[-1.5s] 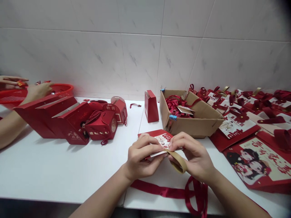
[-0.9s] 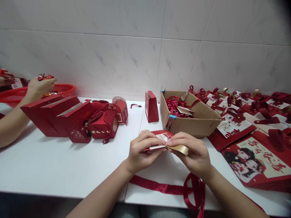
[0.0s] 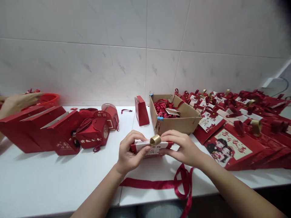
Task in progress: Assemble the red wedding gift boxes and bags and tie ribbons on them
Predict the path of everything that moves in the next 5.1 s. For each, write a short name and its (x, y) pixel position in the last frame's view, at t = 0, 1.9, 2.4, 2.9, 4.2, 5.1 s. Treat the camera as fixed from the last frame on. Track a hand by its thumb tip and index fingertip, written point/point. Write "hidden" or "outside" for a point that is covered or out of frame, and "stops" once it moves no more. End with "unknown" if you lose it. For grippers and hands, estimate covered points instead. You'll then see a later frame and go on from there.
red gift bag with printed card and gold loop: (152, 148) outside hidden hidden hidden hidden
red gift bag with clear window: (142, 111) (142, 111) (142, 111) (142, 111) (141, 115) (148, 125)
left hand: (147, 147)/(145, 141) (149, 138)/(147, 130) (145, 138)/(143, 133) (143, 124)/(135, 119) (138, 111)/(134, 108) (142, 96)/(142, 95)
right hand: (161, 150)/(158, 142) outside unknown

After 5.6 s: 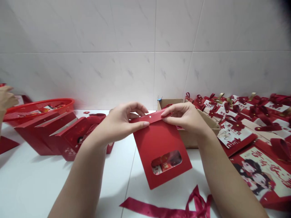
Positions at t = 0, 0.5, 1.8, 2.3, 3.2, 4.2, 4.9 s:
red gift bag with clear window: (161, 149) (167, 154) (152, 165) (165, 165) (163, 164) stops
white printed wedding card: hidden (182, 118) (170, 159) (165, 155) (164, 156) stops
left hand: (149, 124)/(148, 117) (164, 142)/(167, 143) (160, 153)/(157, 141) (151, 149)/(155, 141) (155, 148)/(153, 137) (154, 148)/(152, 137) (158, 147)/(153, 150)
right hand: (163, 119)/(161, 119) (179, 105)/(181, 106) (183, 185)/(191, 201) (171, 200)/(163, 158) (163, 153)/(159, 151) (162, 154)/(161, 151) (174, 118)/(174, 115)

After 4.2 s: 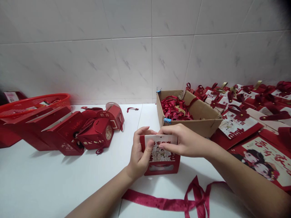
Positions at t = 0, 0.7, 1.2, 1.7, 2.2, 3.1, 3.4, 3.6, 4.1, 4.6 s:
red gift bag with clear window: (161, 157) (162, 156) (161, 156) (161, 156) (162, 160) (166, 162) (167, 163) (167, 163) (166, 161) (166, 160)
white printed wedding card: (161, 149) (162, 148) (161, 149) (161, 148) (163, 152) (166, 158) (167, 159) (167, 159) (164, 157) (165, 156)
gold ribbon handle: hidden hidden hidden (181, 99) (177, 109) (176, 125) (175, 129) (173, 130) (170, 136) (169, 131)
left hand: (151, 141)/(149, 130) (155, 140)/(150, 143) (154, 141)/(150, 144) (154, 141)/(150, 144) (156, 144)/(151, 146) (160, 154)/(157, 150) (161, 155)/(159, 151) (161, 156)/(159, 151) (160, 148)/(161, 138) (158, 145)/(158, 130)
right hand: (160, 147)/(159, 143) (172, 109)/(172, 105) (179, 111)/(181, 110) (178, 97)/(180, 96) (175, 108)/(186, 113) (167, 125)/(182, 126) (163, 131)/(180, 129) (162, 133)/(167, 131) (162, 135)/(163, 140) (161, 132)/(155, 128)

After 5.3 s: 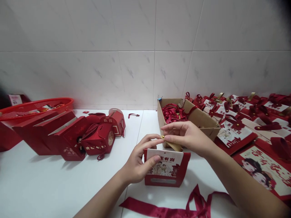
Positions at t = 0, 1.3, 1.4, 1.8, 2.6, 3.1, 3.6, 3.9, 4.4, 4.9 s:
white printed wedding card: (164, 163) (163, 162) (163, 162) (164, 162) (164, 158) (165, 157) (164, 157) (164, 157) (164, 159) (166, 160)
gold ribbon handle: (173, 144) (169, 142) (169, 143) (168, 143) (172, 134) (170, 133) (171, 134) (201, 137) (176, 164) (174, 168)
left hand: (160, 156)/(166, 142) (159, 155)/(165, 138) (159, 155)/(165, 139) (158, 154)/(164, 139) (164, 151)/(164, 148) (164, 152)/(165, 148) (164, 152)/(165, 147) (164, 152)/(161, 149) (164, 157)/(162, 152) (166, 165)/(167, 160)
right hand: (163, 140)/(160, 133) (162, 138)/(163, 137) (162, 138)/(162, 138) (161, 138)/(159, 137) (169, 126)/(169, 123) (168, 127)/(169, 124) (169, 127)/(169, 123) (202, 123)/(203, 117) (172, 158)/(171, 158) (174, 161)/(171, 163)

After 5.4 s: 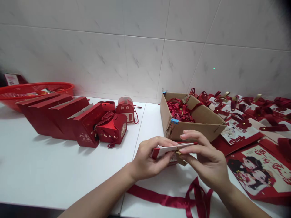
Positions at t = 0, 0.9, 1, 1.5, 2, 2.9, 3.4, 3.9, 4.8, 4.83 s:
red gift bag with clear window: (170, 155) (173, 157) (173, 158) (172, 158) (174, 159) (180, 151) (175, 155) stops
white printed wedding card: (173, 151) (176, 155) (175, 156) (175, 155) (176, 157) (184, 151) (179, 155) stops
gold ribbon handle: (181, 159) (179, 158) (179, 159) (167, 157) (158, 150) (172, 145) (169, 149) (168, 152) stops
left hand: (172, 156)/(175, 150) (176, 159)/(175, 156) (176, 160)/(174, 156) (164, 158)/(159, 142) (149, 152)/(152, 153) (178, 140)/(184, 135) (180, 151)/(180, 148) (178, 151)/(178, 149) (181, 151)/(183, 151) (181, 152)/(183, 151)
right hand: (182, 153)/(180, 154) (178, 156)/(186, 154) (177, 157)/(185, 153) (181, 151)/(186, 150) (182, 152)/(187, 153) (188, 158)/(193, 156) (183, 160)/(190, 159) (183, 163)/(190, 161) stops

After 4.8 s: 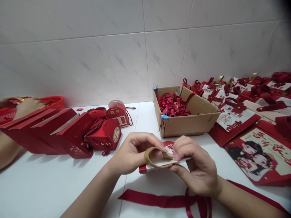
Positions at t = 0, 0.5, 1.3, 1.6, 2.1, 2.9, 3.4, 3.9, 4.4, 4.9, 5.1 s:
red gift bag with clear window: (161, 159) (162, 156) (165, 149) (166, 149) (169, 151) (169, 150) (168, 150) (166, 150) (168, 152) (177, 155) (182, 153)
white printed wedding card: (166, 157) (168, 156) (171, 147) (172, 147) (174, 149) (173, 148) (172, 150) (168, 146) (167, 144) (176, 145) (182, 142)
gold ribbon handle: (153, 157) (154, 161) (158, 156) (157, 156) (157, 155) (157, 155) (156, 148) (156, 139) (165, 125) (178, 120) (186, 119)
left hand: (164, 155)/(166, 154) (163, 161)/(167, 160) (168, 156)/(169, 153) (169, 155)/(170, 153) (167, 151)/(167, 151) (166, 152)/(167, 151) (166, 152)/(163, 134) (163, 143)/(162, 133) (164, 121)/(172, 125) (158, 110)/(159, 112) (148, 114)/(147, 112)
right hand: (171, 167)/(176, 164) (172, 166)/(176, 163) (173, 150)/(178, 151) (174, 149)/(177, 150) (171, 147)/(171, 137) (171, 149)/(175, 149) (171, 150)/(175, 151) (169, 142)/(172, 142) (167, 132)/(165, 124) (172, 130)/(169, 127) (179, 127)/(177, 128)

